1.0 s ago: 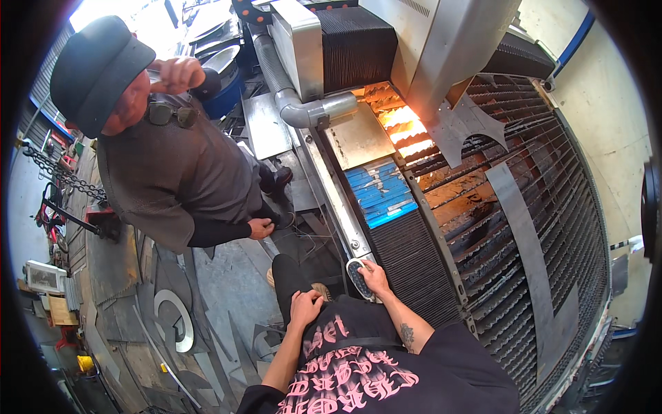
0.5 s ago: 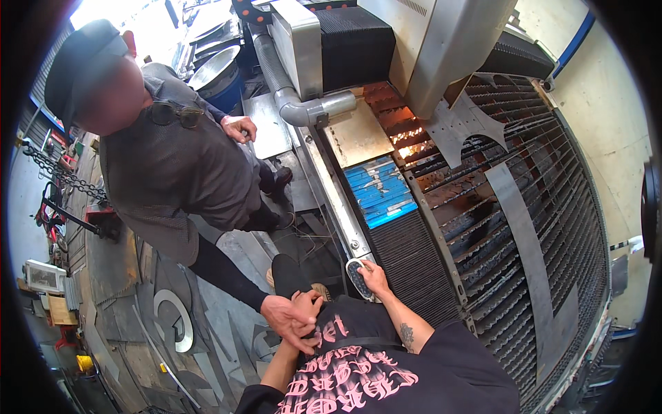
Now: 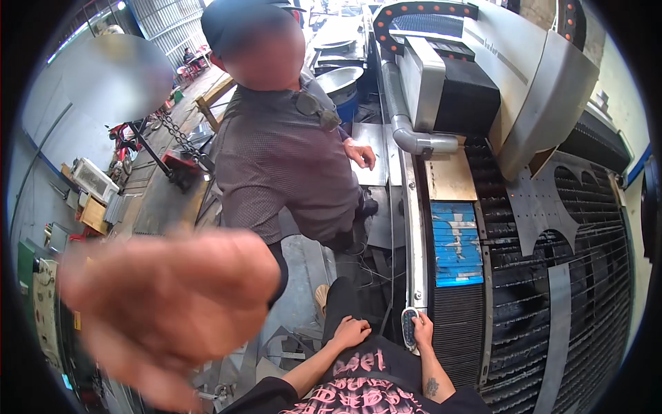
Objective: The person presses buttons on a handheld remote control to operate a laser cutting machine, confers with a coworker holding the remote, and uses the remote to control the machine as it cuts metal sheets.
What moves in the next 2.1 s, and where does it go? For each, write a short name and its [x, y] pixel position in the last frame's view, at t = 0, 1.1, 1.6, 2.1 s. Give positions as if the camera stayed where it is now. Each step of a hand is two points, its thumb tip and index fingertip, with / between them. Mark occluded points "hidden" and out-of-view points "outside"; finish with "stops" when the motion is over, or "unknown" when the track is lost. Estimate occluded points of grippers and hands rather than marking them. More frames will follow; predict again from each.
left hand: [369, 330]/[367, 328] [369, 323]/[367, 321] [368, 331]/[366, 329] [344, 322]/[345, 317]

